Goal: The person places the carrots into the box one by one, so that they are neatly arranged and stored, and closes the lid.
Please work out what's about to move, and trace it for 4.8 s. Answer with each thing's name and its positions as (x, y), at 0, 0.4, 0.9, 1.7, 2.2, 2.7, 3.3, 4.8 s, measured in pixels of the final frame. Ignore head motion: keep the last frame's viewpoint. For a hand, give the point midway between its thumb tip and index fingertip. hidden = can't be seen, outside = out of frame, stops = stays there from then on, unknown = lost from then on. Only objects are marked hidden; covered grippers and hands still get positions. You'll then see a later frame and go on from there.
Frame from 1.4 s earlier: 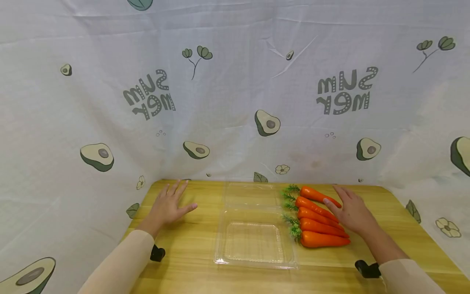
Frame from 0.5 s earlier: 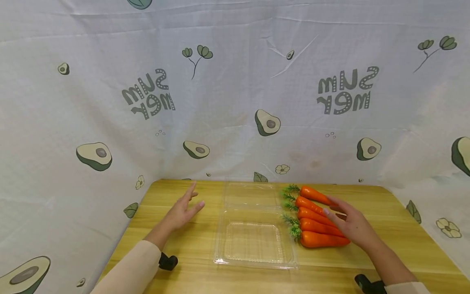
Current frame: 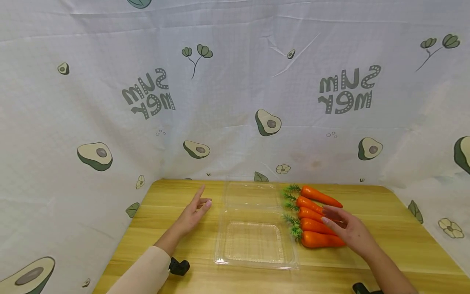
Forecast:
orange carrot with green leaves: (320, 240) (320, 240) (320, 240) (319, 242) (318, 242) (318, 242) (322, 231) (289, 235)
left hand: (215, 194) (219, 197) (230, 205) (236, 208) stops
right hand: (332, 215) (329, 223) (326, 233) (319, 242) (319, 245) (320, 243) (327, 232) (293, 236)

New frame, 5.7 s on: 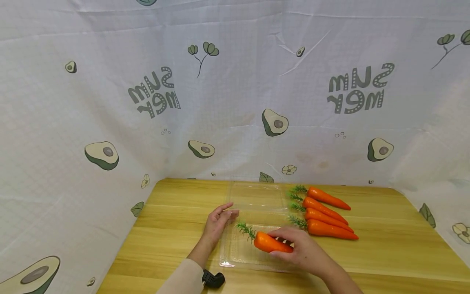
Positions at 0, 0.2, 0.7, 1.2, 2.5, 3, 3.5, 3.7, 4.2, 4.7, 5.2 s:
orange carrot with green leaves: (273, 244) (270, 246) (262, 251) (260, 255) stops
right hand: (277, 247) (273, 249) (265, 254) (262, 256) (273, 239) (313, 221) (329, 224) (332, 226) (333, 230) (334, 231) (338, 227)

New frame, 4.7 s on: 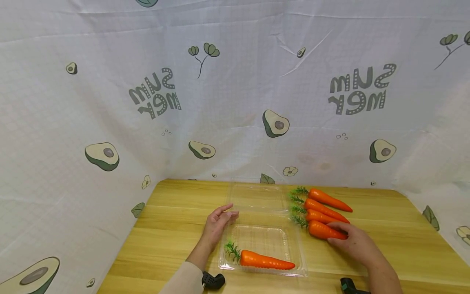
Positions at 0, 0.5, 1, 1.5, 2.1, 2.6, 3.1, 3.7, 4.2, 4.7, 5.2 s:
orange carrot with green leaves: (328, 231) (330, 228) (331, 226) (331, 224) (317, 222) (302, 225) (288, 228) (271, 237) (265, 241) (263, 244) (263, 245)
right hand: (336, 233) (340, 229) (342, 229) (341, 226) (326, 226) (312, 229) (299, 232) (281, 240) (273, 244) (271, 248) (272, 251)

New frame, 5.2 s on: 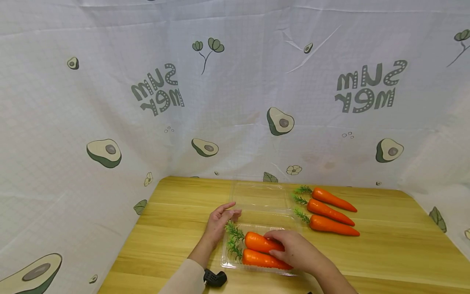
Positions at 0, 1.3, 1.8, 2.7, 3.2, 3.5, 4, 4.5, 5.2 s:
right hand: (275, 251) (281, 241) (297, 229) (328, 219) (337, 224) (336, 228) (336, 230) (340, 228) (336, 225)

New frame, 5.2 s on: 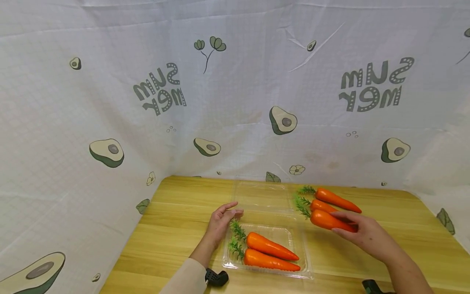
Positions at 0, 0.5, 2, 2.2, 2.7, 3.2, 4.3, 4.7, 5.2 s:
orange carrot with green leaves: (330, 222) (323, 223) (295, 223) (292, 223) (281, 227) (272, 231) (267, 230) stops
right hand: (340, 226) (332, 226) (304, 225) (300, 226) (289, 229) (278, 233) (274, 232) stops

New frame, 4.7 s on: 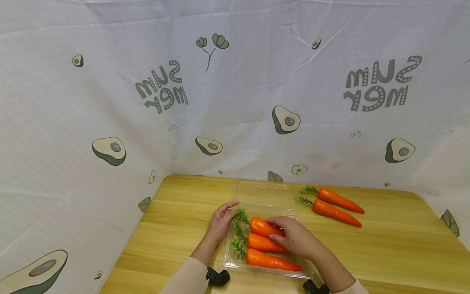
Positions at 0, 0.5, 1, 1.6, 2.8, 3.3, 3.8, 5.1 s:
right hand: (276, 231) (276, 232) (276, 230) (297, 216) (336, 208) (343, 211) (342, 213) (348, 215)

